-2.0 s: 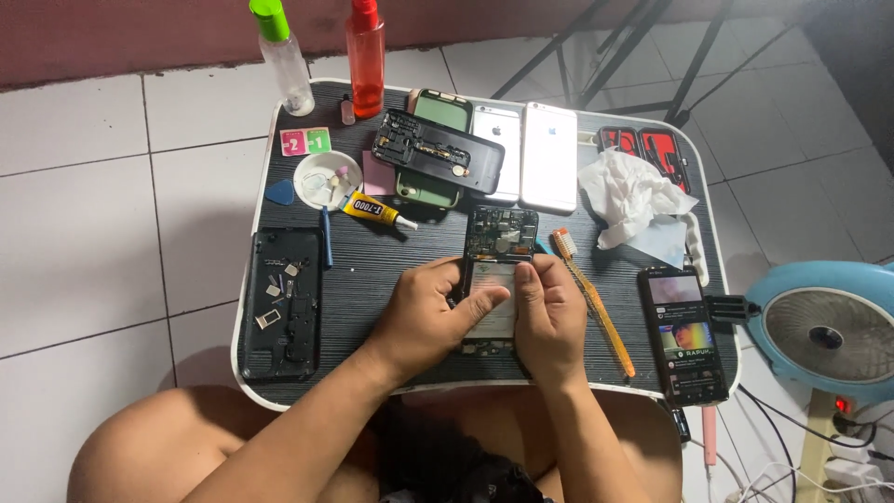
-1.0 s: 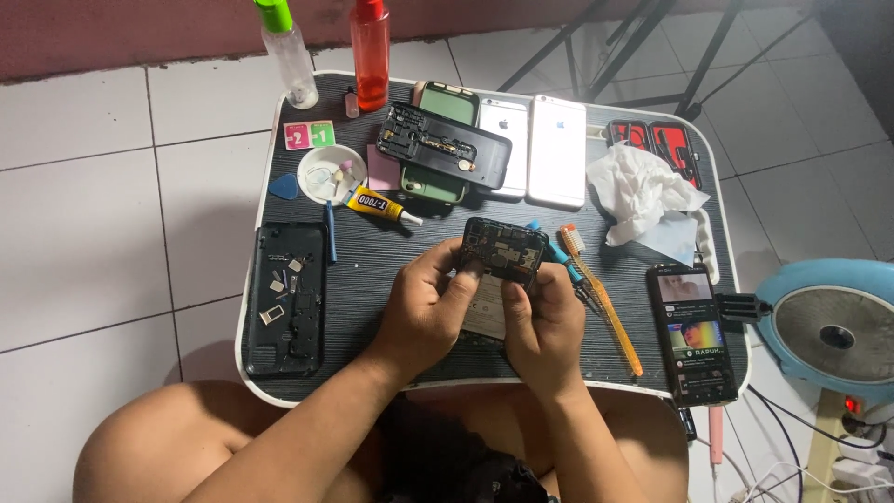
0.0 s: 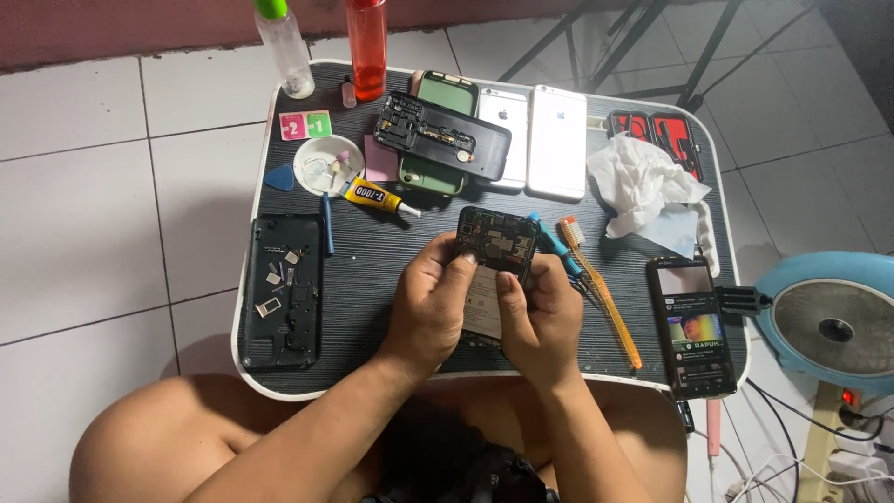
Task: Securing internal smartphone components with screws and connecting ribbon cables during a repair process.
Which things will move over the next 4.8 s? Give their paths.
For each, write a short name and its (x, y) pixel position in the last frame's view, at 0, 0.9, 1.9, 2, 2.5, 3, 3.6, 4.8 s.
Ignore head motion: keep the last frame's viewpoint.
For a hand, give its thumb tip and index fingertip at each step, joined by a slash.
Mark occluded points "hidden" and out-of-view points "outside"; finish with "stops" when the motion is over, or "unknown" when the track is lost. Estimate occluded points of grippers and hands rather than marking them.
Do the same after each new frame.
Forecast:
opened smartphone with exposed board and battery: (489, 277) (482, 262) (478, 265) (479, 265) (462, 269) (454, 267) (471, 290) (462, 274)
left hand: (467, 258)/(490, 259) (466, 257)/(480, 243) (449, 250)/(463, 197) (448, 249)/(462, 196) (448, 256)/(439, 202) (431, 243)/(429, 211) (408, 309)/(418, 290) (440, 367)/(437, 288)
right hand: (503, 275)/(500, 271) (449, 298)/(486, 246) (464, 318)/(469, 252) (465, 319)/(467, 251) (448, 317)/(448, 264) (450, 318)/(491, 255) (493, 336)/(499, 262) (462, 322)/(454, 287)

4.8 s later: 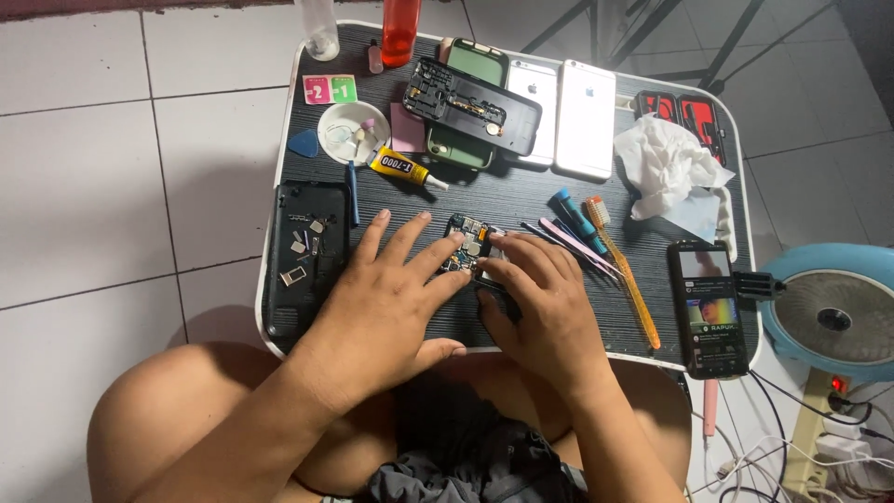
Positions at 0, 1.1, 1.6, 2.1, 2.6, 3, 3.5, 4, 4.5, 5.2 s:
opened smartphone with exposed board and battery: (489, 254) (485, 252) (484, 251) (490, 253) (490, 255) (488, 254) (489, 256) (490, 255) (489, 256) (509, 286)
light blue precision screwdriver: (584, 226) (584, 226) (584, 226) (584, 226) (584, 226) (584, 226) (584, 226) (584, 226) (584, 226) (577, 243)
left hand: (463, 346)/(462, 267) (460, 343)/(462, 264) (458, 343)/(462, 265) (458, 344)/(461, 265) (458, 347)/(454, 272) (459, 345)/(456, 272) (457, 348)/(460, 270) (456, 345)/(461, 266) (456, 346)/(458, 268) (458, 320)/(452, 271)
right hand: (487, 302)/(482, 266) (491, 289)/(479, 262) (487, 290)/(489, 258) (492, 287)/(479, 260) (489, 290)/(490, 252) (483, 294)/(484, 248) (481, 289)/(484, 229) (479, 285)/(479, 228) (476, 289)/(479, 227) (581, 256)/(591, 241)

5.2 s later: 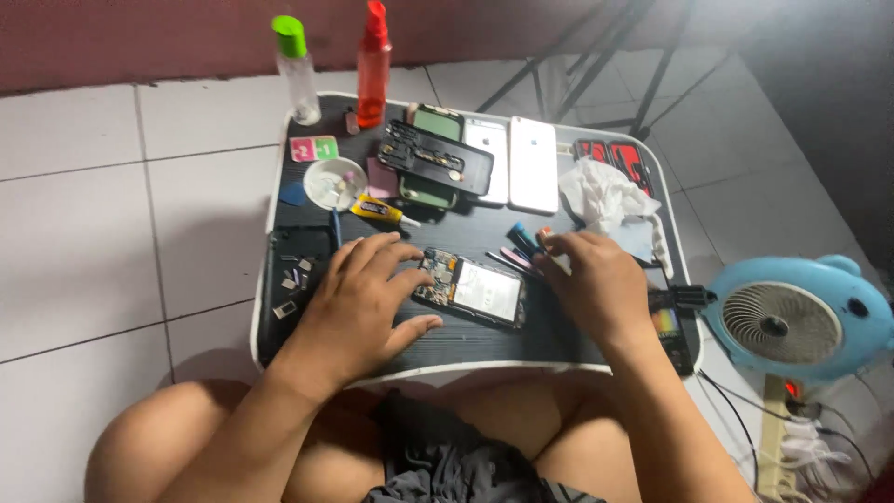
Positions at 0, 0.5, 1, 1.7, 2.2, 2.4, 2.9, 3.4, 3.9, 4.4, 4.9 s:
light blue precision screwdriver: (529, 246) (592, 205) (641, 207) (685, 222) (718, 227) (720, 224) (684, 224) (667, 227) (636, 230) (652, 227) (636, 230)
pink tweezers: (518, 258) (518, 258) (585, 242) (562, 239) (549, 237) (547, 238) (516, 212) stops
left hand: (435, 319)/(427, 277) (405, 214)/(393, 188) (547, 268)/(547, 244) (517, 240)/(523, 235) (507, 220)/(505, 223) (510, 219)/(509, 220) (600, 257)/(602, 224) (581, 251)/(563, 208) (536, 239)/(504, 212) (462, 210)/(455, 183) (446, 192)/(443, 165)
right hand: (540, 261)/(548, 248) (583, 236)/(590, 224) (598, 236)/(609, 227) (650, 231)/(650, 227) (680, 239)/(673, 229) (669, 238)/(665, 231) (629, 243)/(628, 226) (606, 245)/(604, 236) (578, 244)/(575, 233) (599, 242)/(605, 238) (592, 247)/(592, 232)

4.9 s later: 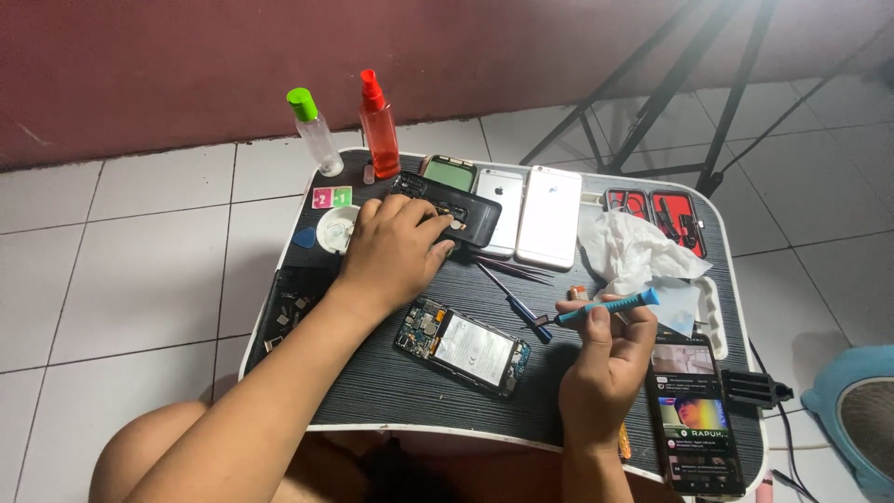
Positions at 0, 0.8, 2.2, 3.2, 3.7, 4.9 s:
opened smartphone with exposed board and battery: (462, 345) (462, 345) (462, 345) (462, 345) (448, 330) (451, 327)
light blue precision screwdriver: (598, 309) (606, 308) (598, 335) (518, 302) (459, 299) (458, 302)
left hand: (449, 243)/(449, 216) (438, 209)/(438, 203) (498, 336)/(509, 349) (465, 390)/(435, 339) (474, 400)/(438, 331) (474, 394)/(445, 338)
right hand: (600, 316)/(603, 297) (611, 314)/(618, 295) (554, 342)/(668, 327) (496, 321)/(550, 288) (450, 319)/(473, 290) (452, 320)/(469, 290)

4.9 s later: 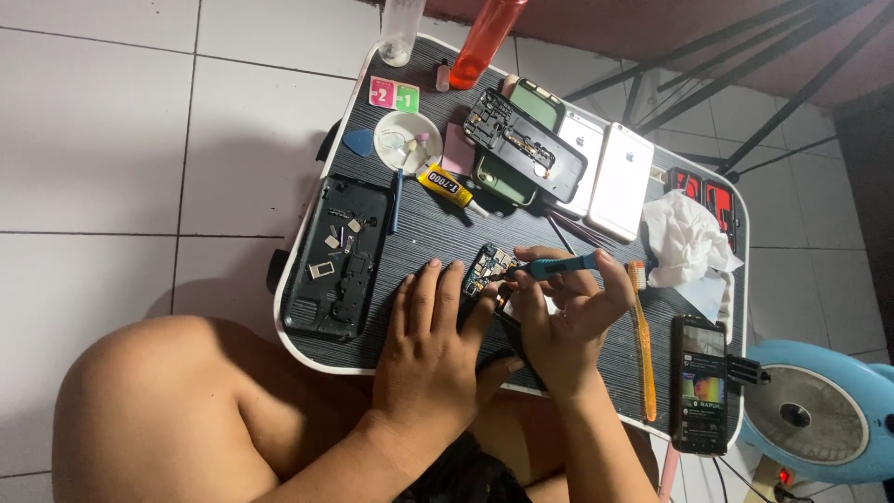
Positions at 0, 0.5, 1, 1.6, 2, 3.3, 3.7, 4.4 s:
opened smartphone with exposed board and battery: (503, 285) (505, 285) (506, 287) (519, 300) stops
light blue precision screwdriver: (550, 267) (550, 267) (546, 265) (545, 253) (515, 270) (507, 261) (502, 268) hidden
right hand: (520, 281)/(590, 261) (519, 278)/(590, 259) (516, 280)/(584, 260) (516, 268)/(566, 230) (529, 281)/(536, 269) (514, 295)/(512, 251) (516, 280)/(490, 262) (522, 275)/(520, 276)

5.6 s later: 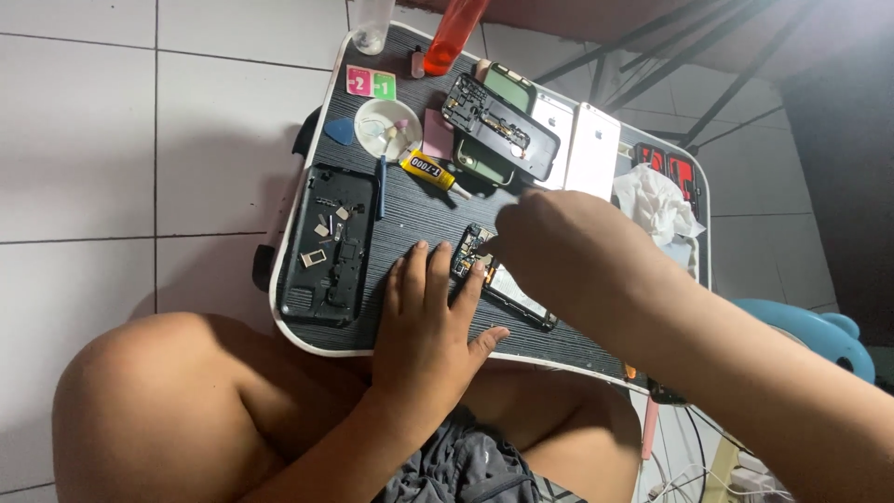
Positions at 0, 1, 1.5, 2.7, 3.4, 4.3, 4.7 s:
opened smartphone with exposed board and battery: (506, 281) (508, 284) (506, 284) (550, 301) (503, 294) (498, 298) (522, 303)
light blue precision screwdriver: hidden hidden hidden (587, 294) (640, 202) (639, 200) (631, 236)
left hand: (505, 328)/(475, 265) (504, 329)/(478, 266) (505, 330)/(480, 265) (554, 331)/(496, 238) (504, 255)/(530, 254) (493, 263)/(498, 199) (518, 268)/(534, 207)
right hand: (506, 255)/(537, 255) (518, 246)/(541, 249) (524, 254)/(535, 252) (538, 349)/(588, 291) (640, 200)/(641, 203) (617, 199)/(702, 192) (594, 242)/(693, 223)

